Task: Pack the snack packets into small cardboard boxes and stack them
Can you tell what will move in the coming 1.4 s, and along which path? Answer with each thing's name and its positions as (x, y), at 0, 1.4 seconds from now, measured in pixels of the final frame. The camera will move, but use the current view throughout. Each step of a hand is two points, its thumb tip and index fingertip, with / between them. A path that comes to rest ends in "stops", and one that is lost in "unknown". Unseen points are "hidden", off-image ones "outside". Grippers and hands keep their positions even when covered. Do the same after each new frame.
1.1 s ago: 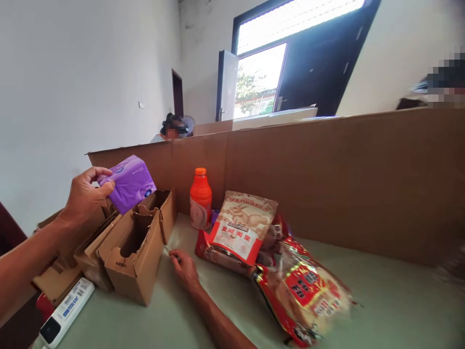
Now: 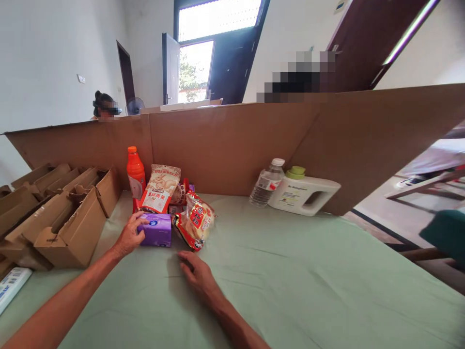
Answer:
left hand: (141, 232)/(150, 223) (60, 312)/(45, 270)
right hand: (182, 264)/(176, 255) (173, 282)/(170, 275)

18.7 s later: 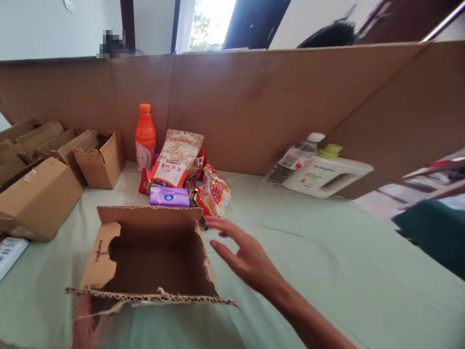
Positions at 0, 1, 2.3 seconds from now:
purple tissue pack: (170, 198) (161, 242) (142, 262)
small cardboard box with printed flap: (153, 260) (156, 268) (391, 217)
left hand: (109, 297)/(105, 282) (114, 302)/(106, 271) (103, 308)/(86, 271)
right hand: (209, 240)/(198, 223) (177, 252)/(181, 203) (184, 239)/(178, 226)

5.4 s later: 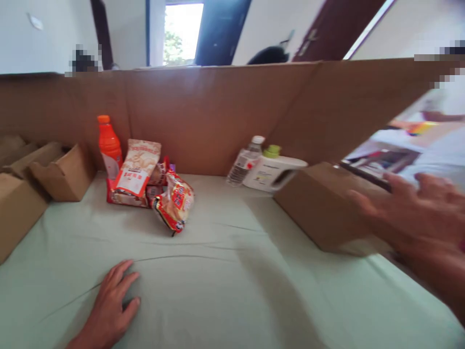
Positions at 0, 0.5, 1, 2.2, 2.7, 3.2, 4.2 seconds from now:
small plain cardboard box: (65, 173) (65, 173) (65, 173) (139, 266) (142, 263) (143, 263) (114, 296)
beige and red squirrel nut packet: (138, 169) (138, 169) (138, 169) (138, 169) (138, 169) (135, 171) outside
left hand: (131, 293)/(139, 275) (106, 265)/(112, 251) (115, 270)/(119, 258) unknown
right hand: (336, 187)/(366, 176) (142, 255)/(134, 251) (61, 187)/(57, 171) (194, 262)/(188, 250) (158, 183)/(158, 183) (141, 172)/(147, 177) outside

